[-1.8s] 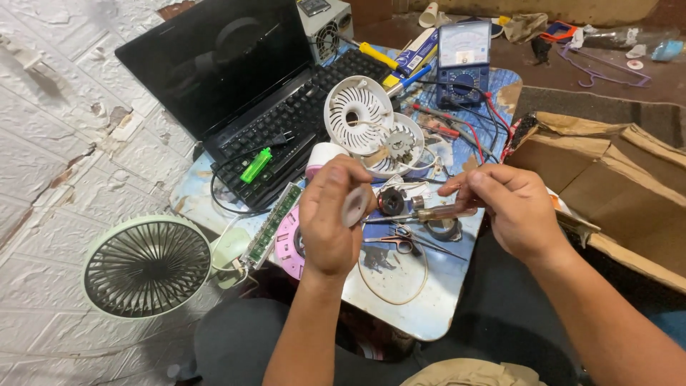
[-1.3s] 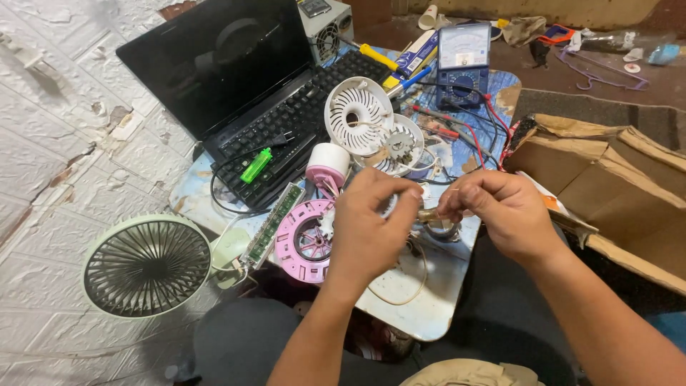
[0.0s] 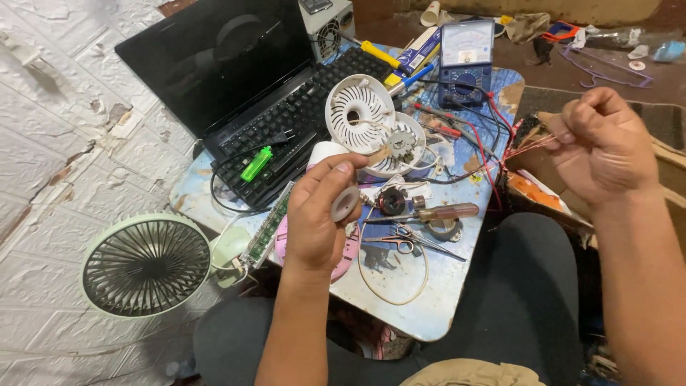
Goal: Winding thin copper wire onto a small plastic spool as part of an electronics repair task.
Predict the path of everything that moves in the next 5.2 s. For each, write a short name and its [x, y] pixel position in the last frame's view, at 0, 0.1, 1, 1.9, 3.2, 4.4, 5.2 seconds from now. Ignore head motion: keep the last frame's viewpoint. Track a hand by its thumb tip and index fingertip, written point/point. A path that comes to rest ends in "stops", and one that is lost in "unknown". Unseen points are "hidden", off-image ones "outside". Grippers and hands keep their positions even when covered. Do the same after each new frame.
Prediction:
small white plastic spool: [345, 203] [339, 203] [319, 197] [323, 200] [262, 226] [413, 223] [316, 222]
thin copper wire: [525, 148] hidden hidden hidden hidden hidden [427, 175]
left hand: [346, 167]/[367, 162] [340, 166]/[360, 163] [308, 159]/[331, 161] [312, 164]/[334, 165] [239, 189]/[266, 189] [455, 219]/[433, 183] [311, 179]/[345, 193]
right hand: [572, 110]/[589, 110] [573, 108]/[590, 108] [464, 182]/[465, 164] [488, 118]/[480, 130] [421, 197]/[419, 202] [479, 192]/[478, 203] [497, 150]/[477, 165]

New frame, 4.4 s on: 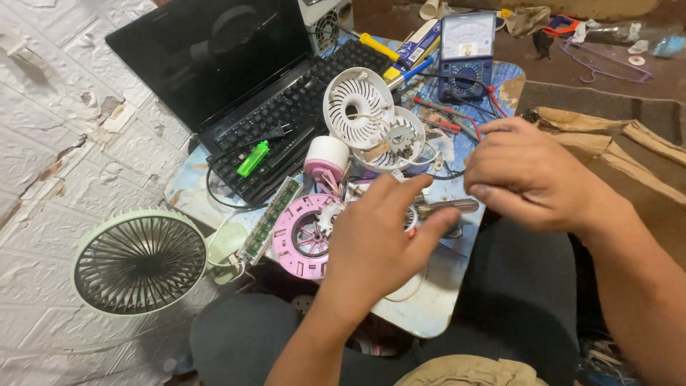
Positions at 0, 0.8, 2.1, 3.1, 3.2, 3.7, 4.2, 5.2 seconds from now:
small white plastic spool: [409, 219] [311, 218] [251, 197] [198, 198] [190, 200] [180, 202] [222, 200] [171, 219]
thin copper wire: hidden [424, 170] hidden [516, 146] [522, 148] hidden hidden hidden
left hand: [451, 215]/[429, 178] [306, 174]/[340, 188] [209, 156]/[247, 154] [142, 170]/[172, 164] [133, 174]/[161, 167] [118, 180]/[145, 168] [170, 166]/[209, 158] [103, 192]/[131, 179]
right hand: [476, 188]/[475, 199] [494, 146]/[474, 161] [461, 194]/[445, 203] [538, 140]/[527, 146] [544, 143]/[533, 146] [567, 139]/[561, 144] [591, 104]/[595, 88] [508, 180]/[493, 188]

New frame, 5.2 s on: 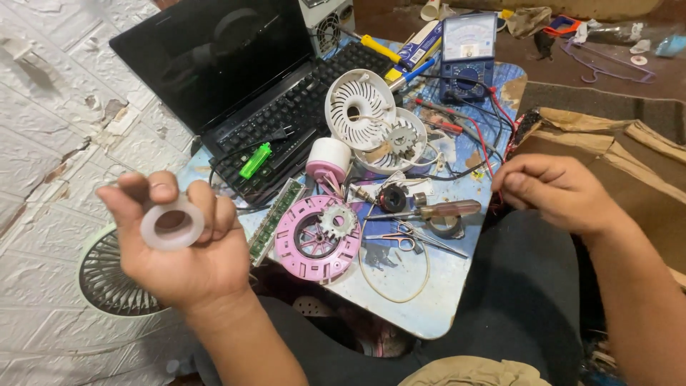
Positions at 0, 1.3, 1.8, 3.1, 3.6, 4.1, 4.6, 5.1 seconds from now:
small white plastic spool: [173, 224] [384, 213] [393, 212] hidden [206, 208] [230, 198] [273, 213] [303, 224]
thin copper wire: hidden [446, 202] [435, 195] [416, 203] [462, 175] [293, 169] [536, 178] [478, 188]
left hand: [105, 197]/[132, 185] [426, 204]/[416, 180] [423, 205]/[425, 198] [378, 200]/[384, 225] [159, 169]/[184, 169] [202, 159]/[229, 159] [313, 211]/[312, 217] [322, 232]/[315, 206]
right hand: [510, 181]/[495, 189] [474, 179]/[466, 185] [448, 187]/[441, 197] [454, 190]/[445, 194] [491, 174]/[481, 172] [570, 162]/[560, 163] [550, 165]/[542, 167] [493, 186]/[486, 184]

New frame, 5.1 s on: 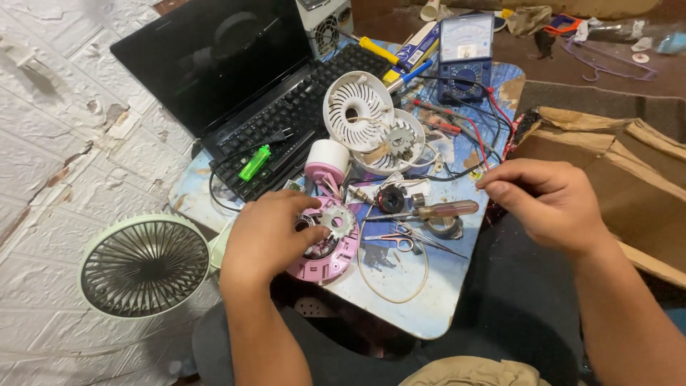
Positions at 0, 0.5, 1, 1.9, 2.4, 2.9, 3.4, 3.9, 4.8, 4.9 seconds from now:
thin copper wire: [478, 188] [448, 213] [452, 215] [442, 205] [434, 206] [441, 203] [438, 203] [449, 202] [437, 212] [441, 209]
left hand: [323, 232]/[316, 206] [457, 229]/[445, 187] [441, 215]/[448, 210] [424, 211]/[425, 214] [420, 207]/[423, 213] [434, 205]/[436, 200] [429, 205]/[436, 203] [426, 213]/[430, 215] [416, 219]/[428, 217] [412, 204]/[425, 198]
right hand: [493, 186]/[486, 184] [455, 213]/[450, 212] [463, 217]/[450, 215] [460, 191]/[459, 196] [445, 208]/[440, 201] [448, 195]/[451, 198] [444, 205]/[455, 186] [468, 183]/[478, 159] [451, 208]/[449, 161] [455, 208]/[451, 162]

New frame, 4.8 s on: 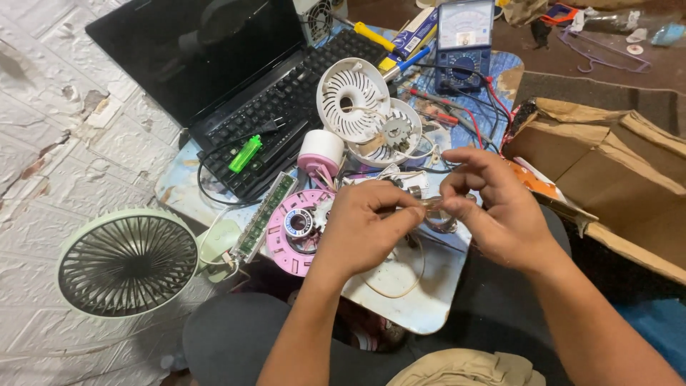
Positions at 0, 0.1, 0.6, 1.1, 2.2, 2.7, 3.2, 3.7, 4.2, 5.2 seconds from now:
thin copper wire: [434, 207] [439, 203] [457, 193] [422, 200] [440, 198] [436, 200] [440, 201] [432, 206] [435, 208] [446, 207]
left hand: [414, 214]/[426, 212] [409, 199]/[423, 193] [403, 194]/[397, 212] [408, 192]/[410, 207] [439, 203]/[439, 195] [431, 204]/[434, 195] [434, 218]/[430, 221] [423, 208]/[429, 218] [411, 203]/[418, 207] [435, 203]/[439, 206]
right hand: [449, 202]/[448, 153] [452, 202]/[449, 155] [482, 177]/[471, 170] [432, 204]/[430, 211] [451, 201]/[448, 176] [442, 200]/[455, 165] [450, 201]/[468, 160] [437, 223]/[438, 202] [459, 213]/[455, 217] [455, 209]/[452, 205]

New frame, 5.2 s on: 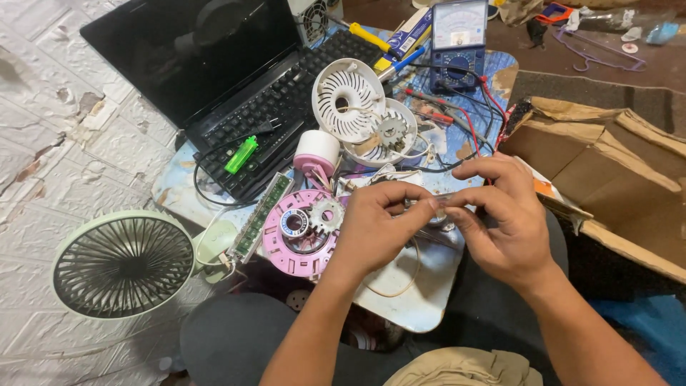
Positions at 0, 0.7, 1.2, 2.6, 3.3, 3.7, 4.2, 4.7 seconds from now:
thin copper wire: [442, 206] [433, 207] [443, 202] [436, 211] [443, 197] [430, 199] [422, 192] [424, 197]
left hand: [431, 203]/[436, 205] [414, 197]/[417, 199] [423, 196]/[425, 201] [425, 209]/[432, 203] [416, 193]/[419, 200] [417, 188]/[423, 192] [410, 185]/[416, 192] [400, 182]/[407, 189]
right hand: [451, 208]/[448, 204] [451, 221]/[448, 214] [467, 204]/[463, 202] [456, 208]/[454, 169] [475, 186]/[479, 165] [443, 202]/[437, 183] [489, 168]/[447, 156] [442, 201]/[440, 224]

